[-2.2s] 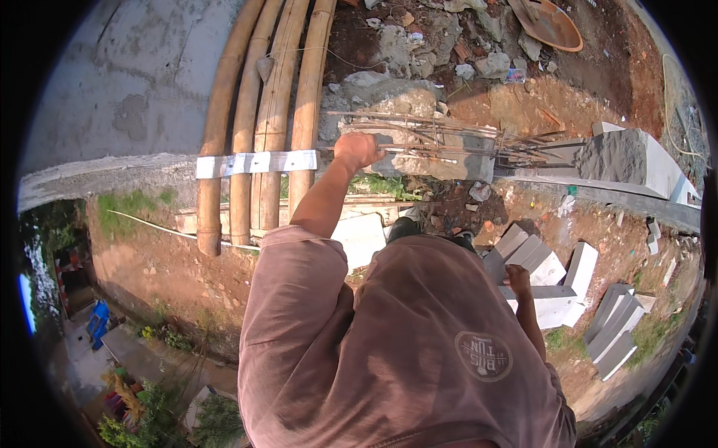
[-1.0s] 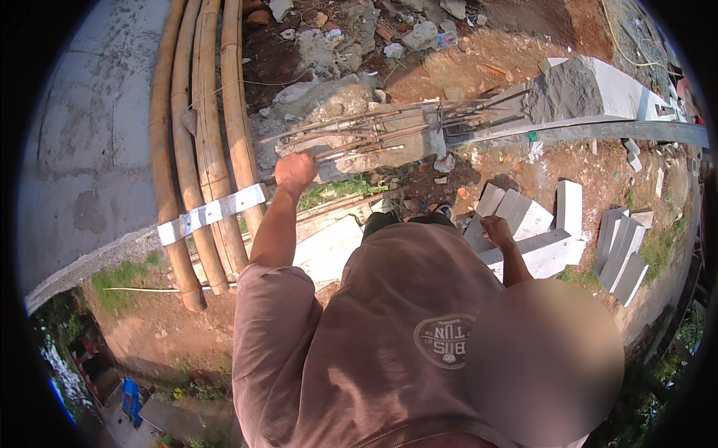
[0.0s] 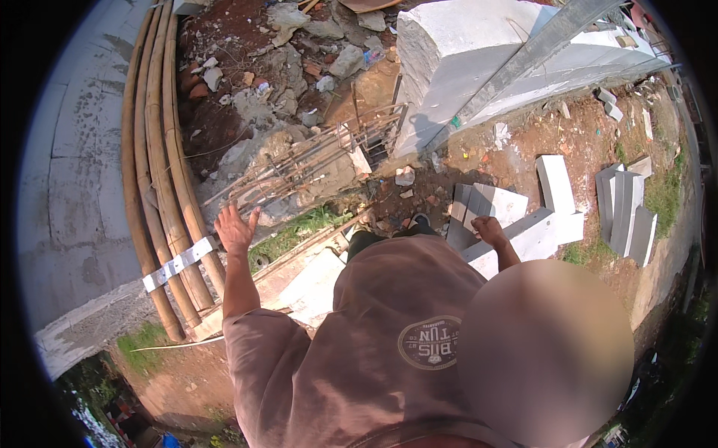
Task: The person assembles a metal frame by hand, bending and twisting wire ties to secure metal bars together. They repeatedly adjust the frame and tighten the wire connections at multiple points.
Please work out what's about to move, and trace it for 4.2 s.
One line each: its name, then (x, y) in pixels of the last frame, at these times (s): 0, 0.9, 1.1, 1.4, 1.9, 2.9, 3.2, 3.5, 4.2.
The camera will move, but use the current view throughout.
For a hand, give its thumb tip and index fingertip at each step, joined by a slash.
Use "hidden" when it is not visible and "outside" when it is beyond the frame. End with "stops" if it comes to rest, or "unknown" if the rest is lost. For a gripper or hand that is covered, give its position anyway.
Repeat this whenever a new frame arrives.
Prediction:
left hand: (259, 210)/(236, 202) (372, 148)/(357, 140) (372, 147)/(360, 140) (373, 147)/(364, 144) (373, 147)/(364, 145) (373, 148)/(364, 145) (376, 153)/(368, 140) (372, 154)/(368, 140) (369, 165)/(365, 152)
right hand: (473, 222)/(474, 225) (472, 274)/(470, 276) (474, 271)/(473, 273) (476, 256)/(475, 258) (476, 260)/(475, 264) (473, 259)/(473, 263) (474, 244)/(474, 246) (468, 251)/(467, 254) (466, 247)/(465, 250)

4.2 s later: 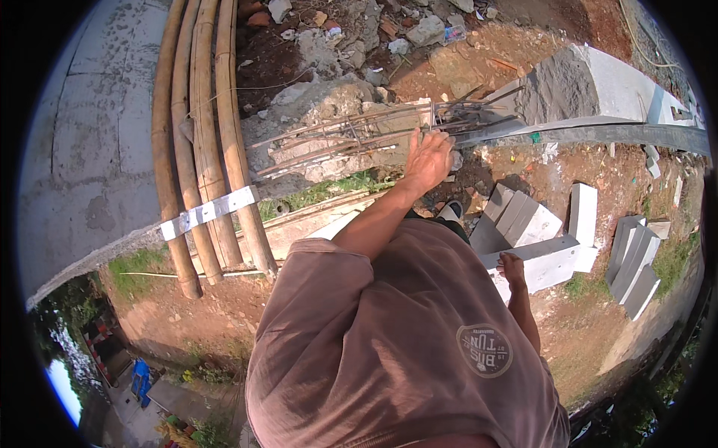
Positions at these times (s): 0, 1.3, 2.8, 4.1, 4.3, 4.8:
hatchet with wooden handle: hidden hidden (687, 121) (692, 210) (629, 221) (296, 168)
left hand: (449, 153)/(448, 138) (323, 152)/(318, 149) (387, 244)/(384, 248) (320, 177)/(325, 180) (300, 157)/(312, 162) (300, 145)/(314, 151)
right hand: (502, 253)/(499, 254) (642, 197)/(636, 194) unknown

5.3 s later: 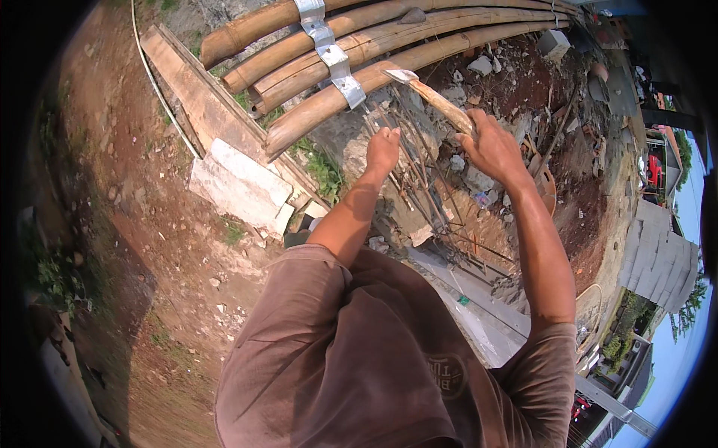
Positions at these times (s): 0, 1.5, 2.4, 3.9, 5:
hatchet with wooden handle: (439, 102) (456, 267) (463, 251) stops
left hand: (398, 129)/(390, 142) (399, 168)/(399, 158) stops
right hand: (461, 134)/(470, 114) (416, 278)/(416, 284) (417, 267)/(425, 274) stops

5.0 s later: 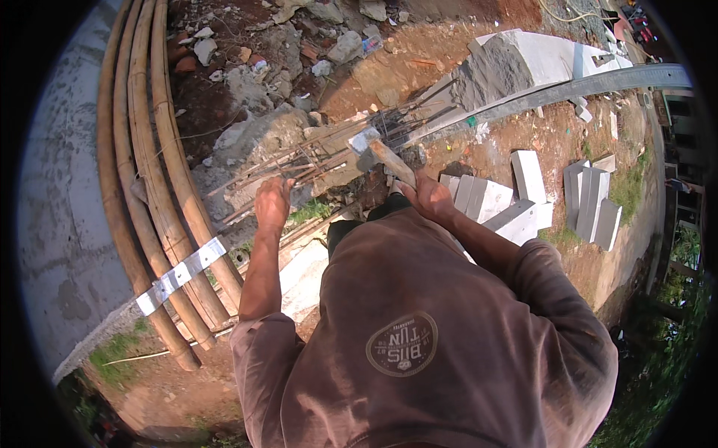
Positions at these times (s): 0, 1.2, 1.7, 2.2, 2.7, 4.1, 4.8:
hatchet with wooden handle: (387, 156) (378, 162) (395, 151) (378, 159) (397, 151) (637, 91) (601, 64)
left hand: (290, 181)/(282, 186) (292, 181)/(282, 187) (291, 180)/(283, 185) (291, 180)/(283, 183) (292, 180)/(283, 184) (384, 142)/(364, 127) (375, 190)/(362, 182)
right hand: (403, 187)/(417, 177) (402, 187)/(418, 176) (407, 186)/(421, 173) (400, 190)/(417, 178) (405, 183)/(423, 178) (615, 82)/(612, 85) (605, 53)/(600, 55)

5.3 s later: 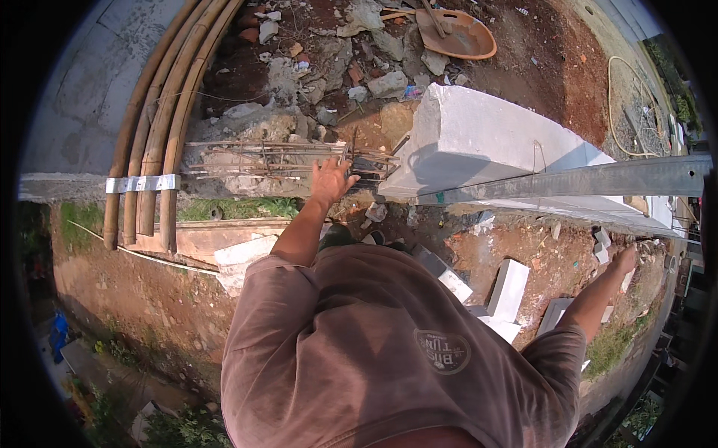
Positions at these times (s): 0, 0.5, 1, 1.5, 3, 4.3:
left hand: (352, 178)/(344, 163) (353, 179)/(348, 174) (355, 177)/(350, 169) (356, 183)/(353, 171) (282, 221)/(287, 214) (303, 215)/(310, 202)
right hand: (631, 239)/(620, 246) (494, 330)/(486, 336) (427, 321)/(419, 326) (397, 318)/(392, 322) (370, 316)/(366, 319) (338, 319)/(337, 317)

